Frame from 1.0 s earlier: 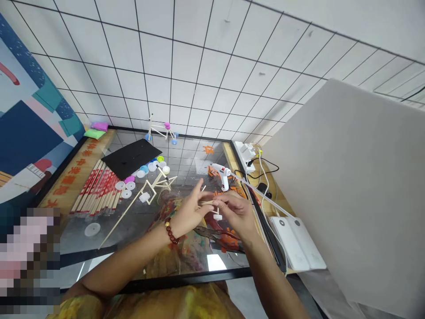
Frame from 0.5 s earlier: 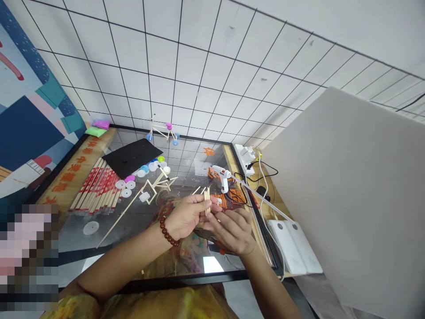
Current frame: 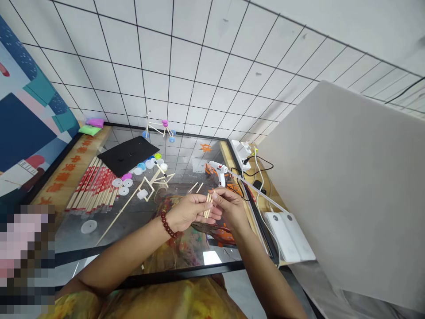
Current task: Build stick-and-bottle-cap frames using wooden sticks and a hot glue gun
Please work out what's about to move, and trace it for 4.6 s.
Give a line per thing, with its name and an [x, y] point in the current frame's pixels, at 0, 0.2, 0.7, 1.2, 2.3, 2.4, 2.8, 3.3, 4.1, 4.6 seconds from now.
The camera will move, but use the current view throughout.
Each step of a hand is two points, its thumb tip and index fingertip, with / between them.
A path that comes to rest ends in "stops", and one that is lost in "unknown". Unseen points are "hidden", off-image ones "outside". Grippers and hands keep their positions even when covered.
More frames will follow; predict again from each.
short wooden sticks: [209, 206] [209, 205] [199, 189] [196, 185] [202, 195] [202, 195] [200, 196] [199, 197] [201, 195] [201, 193]
red-handled pliers: [216, 233] [216, 233] [216, 233] [231, 237] [216, 209] stops
left hand: [220, 204]/[218, 209] [219, 203]/[217, 207] [208, 190]/[206, 194] [203, 182]/[198, 189] [210, 191]/[201, 199] [210, 191]/[200, 198] [207, 192]/[199, 197] [207, 193]/[202, 196] [208, 196]/[204, 201] [209, 193]/[200, 201]
right hand: [212, 195]/[212, 195] [214, 195]/[213, 194] [215, 245]/[220, 232] [234, 257]/[232, 258] [212, 229]/[207, 217] [212, 228]/[207, 218] [210, 225]/[212, 227] [212, 220]/[215, 226] [214, 222]/[217, 226] [217, 220]/[218, 225]

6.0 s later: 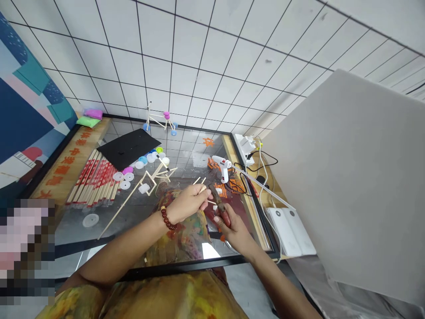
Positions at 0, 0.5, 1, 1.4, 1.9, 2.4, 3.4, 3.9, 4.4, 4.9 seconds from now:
short wooden sticks: [203, 190] [206, 195] [207, 197] [208, 198] [207, 190] [202, 195] [184, 205] [195, 200] [207, 195] [196, 188]
red-handled pliers: [221, 209] [223, 211] [223, 210] [222, 209] [226, 207] [236, 225] [244, 216] [244, 217] [257, 210] [257, 210]
blue thread snips: hidden hidden [188, 195] [188, 195] [188, 195] [188, 195] [188, 195] [189, 198] [231, 194] [212, 195]
left hand: [213, 190]/[211, 199] [212, 195]/[211, 205] [213, 197]/[213, 205] [215, 198]/[216, 208] [217, 190]/[215, 199] [213, 188]/[213, 190] [190, 206]/[186, 209] [182, 207]/[180, 205] [213, 196]/[212, 203] [204, 186]/[205, 194]
right hand: [215, 216]/[217, 214] [220, 217]/[220, 215] [219, 223]/[220, 220] [216, 220]/[216, 210] [222, 223]/[218, 209] [239, 235]/[237, 223] [239, 221]/[246, 215] [238, 221]/[246, 214] [230, 190]/[219, 186] [211, 196]/[206, 196]

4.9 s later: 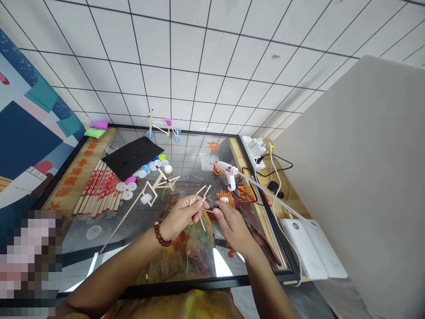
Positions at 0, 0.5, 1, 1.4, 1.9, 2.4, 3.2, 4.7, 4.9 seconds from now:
short wooden sticks: [197, 201] [200, 208] [202, 215] [203, 210] [203, 217] [202, 211] [203, 217] [199, 211] [200, 210]
blue thread snips: [214, 209] [214, 213] [214, 217] [220, 215] [214, 217] [216, 216] [231, 213] [218, 226] [222, 224]
left hand: [206, 200]/[207, 206] [209, 207]/[208, 215] [209, 213]/[204, 225] [206, 206]/[207, 214] [208, 215]/[210, 221] [206, 210]/[208, 218] [209, 219]/[215, 214] [204, 207]/[211, 204] [204, 206]/[210, 201]
right hand: [215, 209]/[210, 207] [215, 216]/[214, 225] [215, 219]/[216, 230] [219, 219]/[217, 227] [214, 220]/[217, 232] [215, 220]/[214, 228] [220, 212]/[216, 210] [205, 221]/[206, 225] [207, 222]/[208, 225]

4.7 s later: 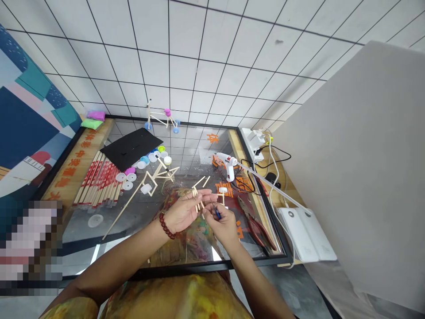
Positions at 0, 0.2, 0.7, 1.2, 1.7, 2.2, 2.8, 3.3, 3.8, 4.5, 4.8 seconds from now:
blue thread snips: [217, 213] [221, 211] [215, 203] [226, 199] [216, 201] [215, 202] stops
left hand: [204, 195]/[210, 193] [203, 195]/[209, 190] [213, 205]/[203, 214] [211, 202]/[207, 209] [208, 198]/[213, 196] [208, 202]/[212, 206] [208, 205]/[209, 213] [207, 201]/[202, 211] [206, 200]/[211, 202] [200, 200]/[211, 197] [203, 202]/[211, 201]
right hand: [204, 210]/[205, 213] [206, 210]/[207, 213] [204, 202]/[200, 199] [211, 195]/[211, 200] [220, 204]/[212, 201] [216, 206]/[213, 210] [213, 208]/[213, 217] [212, 205]/[209, 213] unknown

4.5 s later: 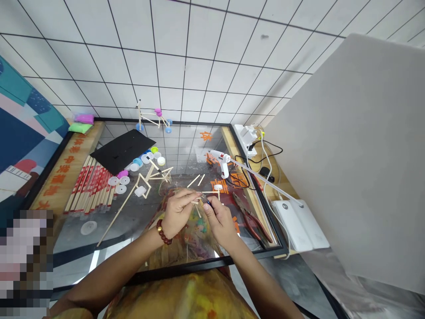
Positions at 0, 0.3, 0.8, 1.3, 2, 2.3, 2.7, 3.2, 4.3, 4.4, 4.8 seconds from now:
short wooden sticks: [197, 200] [197, 201] [193, 201] [191, 205] [189, 198] [187, 197] [187, 196] [187, 197] [193, 209] [193, 209] [190, 207]
blue thread snips: [207, 202] [207, 201] [214, 201] [205, 199] [206, 208] [205, 209] [206, 209] [208, 208] [209, 197] [209, 197] [226, 184]
left hand: [195, 199]/[205, 196] [197, 201]/[206, 199] [198, 199]/[200, 200] [197, 201]/[200, 205] [192, 195]/[193, 193] [191, 194]/[193, 193] [191, 194]/[193, 191] [193, 195]/[195, 195] [202, 204]/[201, 211] [202, 205]/[201, 211] [199, 201]/[196, 207]
right hand: [205, 205]/[204, 210] [205, 204]/[206, 212] [204, 199]/[203, 195] [196, 198]/[190, 191] [191, 209]/[197, 210] [193, 207]/[193, 205] [191, 209]/[196, 210] [192, 208]/[201, 211] [196, 197]/[198, 200] [196, 196]/[198, 201] [212, 187]/[212, 190]

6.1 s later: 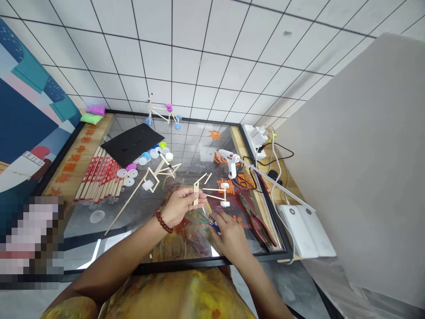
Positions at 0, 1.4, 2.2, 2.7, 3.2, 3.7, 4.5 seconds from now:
short wooden sticks: [196, 194] [198, 193] [204, 172] [201, 163] stops
red-handled pliers: [253, 218] [220, 212] [227, 189] [222, 175] [219, 176] stops
left hand: [203, 193]/[202, 194] [202, 191]/[203, 198] [210, 172]/[209, 178] [206, 162]/[206, 168] [205, 162]/[205, 169] [205, 162]/[205, 170] [202, 165]/[204, 172]
right hand: [209, 224]/[208, 215] [225, 241]/[215, 216] [228, 214]/[216, 198] [227, 199]/[216, 188] [225, 199]/[219, 195] [228, 202]/[220, 194] [224, 199]/[225, 192]

